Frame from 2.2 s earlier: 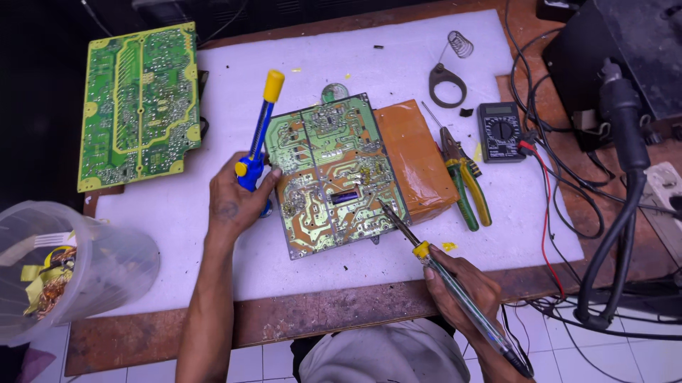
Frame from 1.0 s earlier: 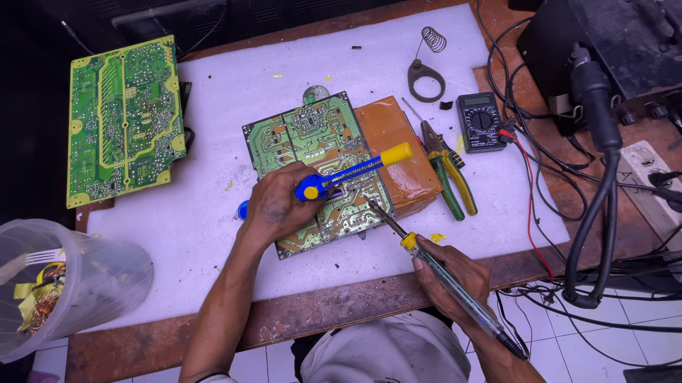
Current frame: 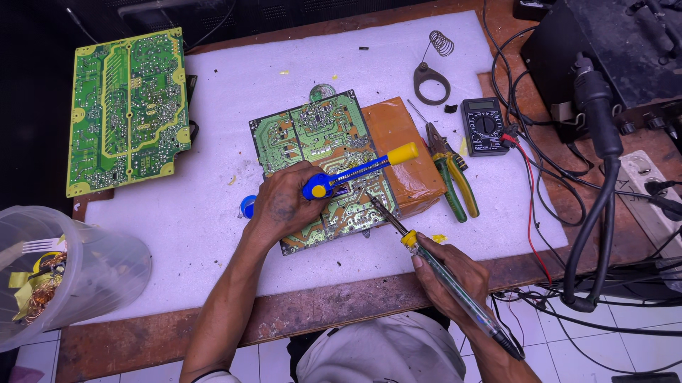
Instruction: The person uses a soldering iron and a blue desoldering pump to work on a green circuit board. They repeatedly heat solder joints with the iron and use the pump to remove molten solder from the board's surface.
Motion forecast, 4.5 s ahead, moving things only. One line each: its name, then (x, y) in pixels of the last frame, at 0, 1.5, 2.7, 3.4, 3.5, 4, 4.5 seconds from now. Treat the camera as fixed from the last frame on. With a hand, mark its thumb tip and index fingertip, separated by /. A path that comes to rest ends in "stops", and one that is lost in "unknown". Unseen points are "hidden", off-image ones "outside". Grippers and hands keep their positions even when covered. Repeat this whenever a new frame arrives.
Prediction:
blue and yellow desoldering pump: (321, 186) (292, 160) (307, 121) stops
left hand: (334, 192)/(329, 184) (313, 164)/(295, 136) (300, 136)/(320, 101) stops

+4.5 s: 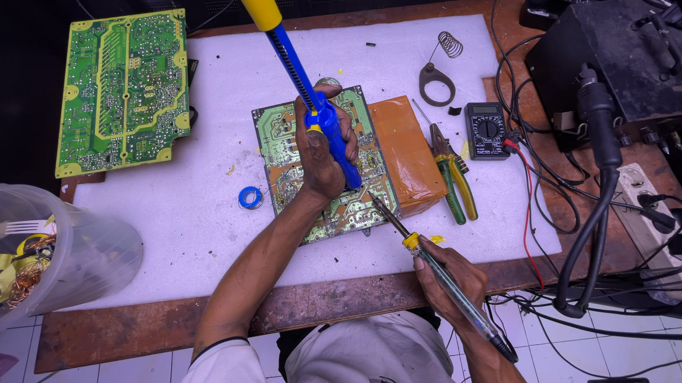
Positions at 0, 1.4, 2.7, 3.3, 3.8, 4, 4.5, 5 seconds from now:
blue and yellow desoldering pump: (321, 115) (327, 114) (328, 136) (381, 269) (379, 266) (385, 263) (295, 133) (274, 113)
soldering iron with yellow collar: (429, 261) (427, 262) (475, 256) (475, 252) (442, 248) (461, 233) (425, 224) (472, 208)
left hand: (314, 134)/(335, 97) (319, 130)/(341, 95) (328, 156)/(346, 117) (387, 256)/(392, 254) (417, 254)/(409, 267) (409, 247)/(426, 249) (343, 122)/(330, 110) (308, 96)/(296, 88)
right hand: (420, 260)/(423, 240) (414, 260)/(419, 238) (467, 257)/(477, 235) (474, 271)/(467, 229) (440, 260)/(431, 226) (467, 248)/(454, 211) (393, 233)/(404, 210) (448, 207)/(456, 198)

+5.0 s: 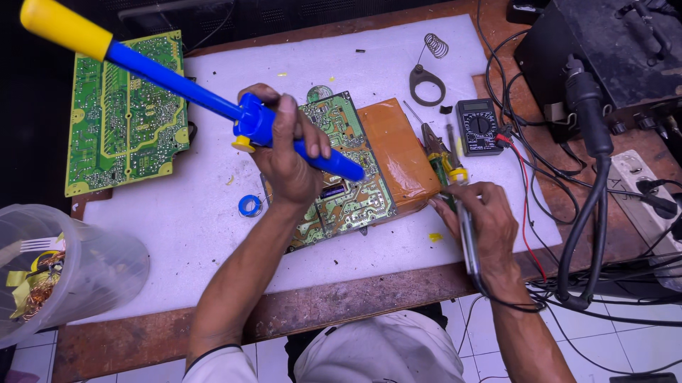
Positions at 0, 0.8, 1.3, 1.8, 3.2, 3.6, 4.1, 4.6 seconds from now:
blue and yellow desoldering pump: (256, 120) (210, 140) (238, 171) (313, 156) (334, 189) stops
soldering iron with yellow collar: (461, 202) (422, 271) (418, 271) (432, 272) stops
left hand: (286, 102)/(274, 95) (249, 129)/(230, 127) (271, 179)/(258, 166) (323, 174)/(314, 148) (347, 210)/(339, 182) (347, 212)/(343, 184) (347, 212)/(342, 186) (346, 213)/(346, 181)
right hand: (438, 202)/(445, 193) (409, 271)/(411, 250) (406, 272)/(408, 251) (423, 271)/(425, 252) (421, 266)/(423, 248) (422, 266)/(427, 246) (421, 269)/(421, 249) (420, 271)/(421, 251)

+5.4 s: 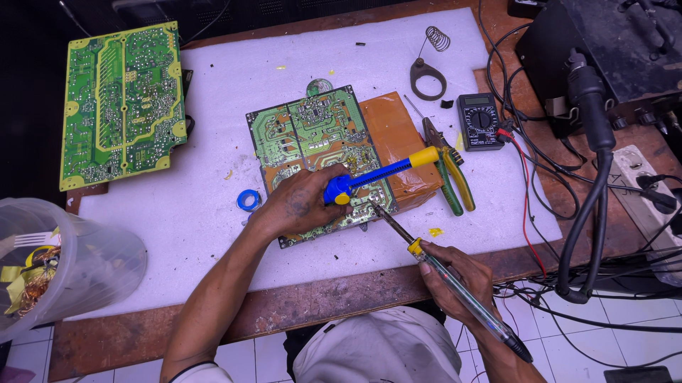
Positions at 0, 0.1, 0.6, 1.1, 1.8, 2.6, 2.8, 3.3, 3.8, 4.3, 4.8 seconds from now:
blue and yellow desoldering pump: (340, 188) (340, 187) (324, 173) (325, 155) (317, 165) (322, 196) (361, 247) (383, 258) (292, 135) (328, 127) (330, 127)
soldering iron with yellow collar: (435, 266) (435, 266) (433, 268) (432, 267) (434, 268) (486, 246) (491, 237) (481, 236) (437, 264) (432, 269) (434, 268)
left hand: (349, 211)/(347, 185) (349, 210)/(346, 184) (333, 195)/(331, 169) (353, 168)/(332, 158) (341, 177)/(324, 163) (331, 203)/(323, 185) (357, 242)/(365, 235) (404, 256)/(402, 246) (301, 148)/(304, 115) (336, 138)/(339, 103) (335, 142)/(340, 104)
right hand: (424, 266)/(425, 246) (424, 266)/(425, 246) (423, 267)/(424, 247) (422, 268)/(424, 247) (424, 268)/(426, 248) (479, 249)/(488, 224) (497, 240)/(490, 212) (480, 245)/(469, 214) (427, 262)/(427, 240) (422, 267)/(423, 248) (422, 268)/(423, 247)

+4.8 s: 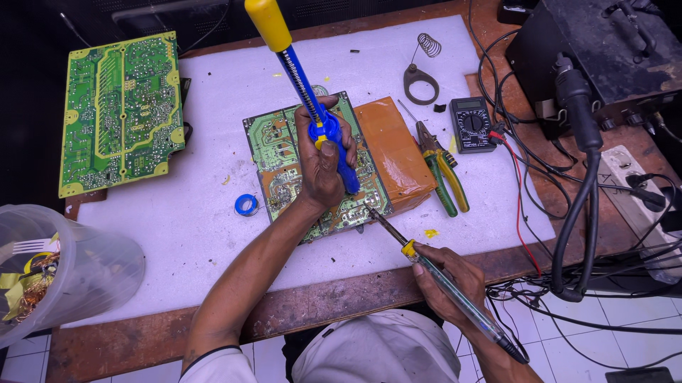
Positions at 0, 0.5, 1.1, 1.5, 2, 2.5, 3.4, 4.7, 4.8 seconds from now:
blue and yellow desoldering pump: (324, 130) (326, 133) (326, 131) (320, 126) (319, 125) (324, 128) (346, 131) (359, 266) (363, 269)
soldering iron with yellow collar: (428, 267) (440, 251) (443, 250) (443, 251) (442, 252) (442, 250) (444, 248) (461, 251) (449, 259)
left hand: (328, 144)/(334, 107) (330, 144)/(333, 102) (329, 144)/(333, 102) (320, 138)/(329, 99) (322, 139)/(330, 105) (326, 143)/(333, 106) (346, 147)/(357, 107) (367, 254)/(360, 257) (365, 260)/(366, 259)
right hand: (417, 267)/(418, 247) (429, 248)/(425, 235) (432, 245)/(430, 232) (430, 246)/(429, 231) (430, 250)/(432, 231) (428, 247)/(431, 230) (432, 242)/(430, 229) (463, 267)/(452, 233) (458, 270)/(444, 239)

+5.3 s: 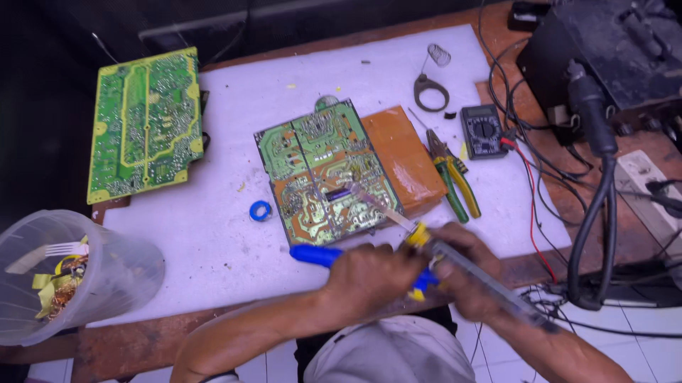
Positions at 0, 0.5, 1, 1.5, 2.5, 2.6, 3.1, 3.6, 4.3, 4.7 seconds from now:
blue and yellow desoldering pump: (373, 268) (344, 197) (334, 204) (334, 203) (335, 202) (334, 200) (304, 176) (371, 274) (348, 219) (285, 161)
soldering iron with yellow collar: (443, 252) (487, 248) (440, 266) (435, 265) (435, 267) (434, 267) (429, 272) (481, 253) (528, 229) (431, 269)
left hand: (445, 300)/(410, 265) (344, 219)/(349, 189) (349, 225)/(342, 207) (350, 225)/(343, 206) (349, 223)/(344, 206) (348, 220)/(344, 200) (325, 182)/(308, 174) (359, 257)/(363, 263) (376, 245)/(364, 212) (286, 174)/(281, 126)
right hand: (440, 267)/(435, 233) (474, 242)/(480, 219) (428, 262)/(427, 242) (423, 263)/(420, 242) (420, 269)/(418, 248) (420, 268)/(418, 246) (414, 274)/(416, 254) (481, 260)/(471, 230) (521, 230)/(520, 209) (417, 261)/(419, 245)

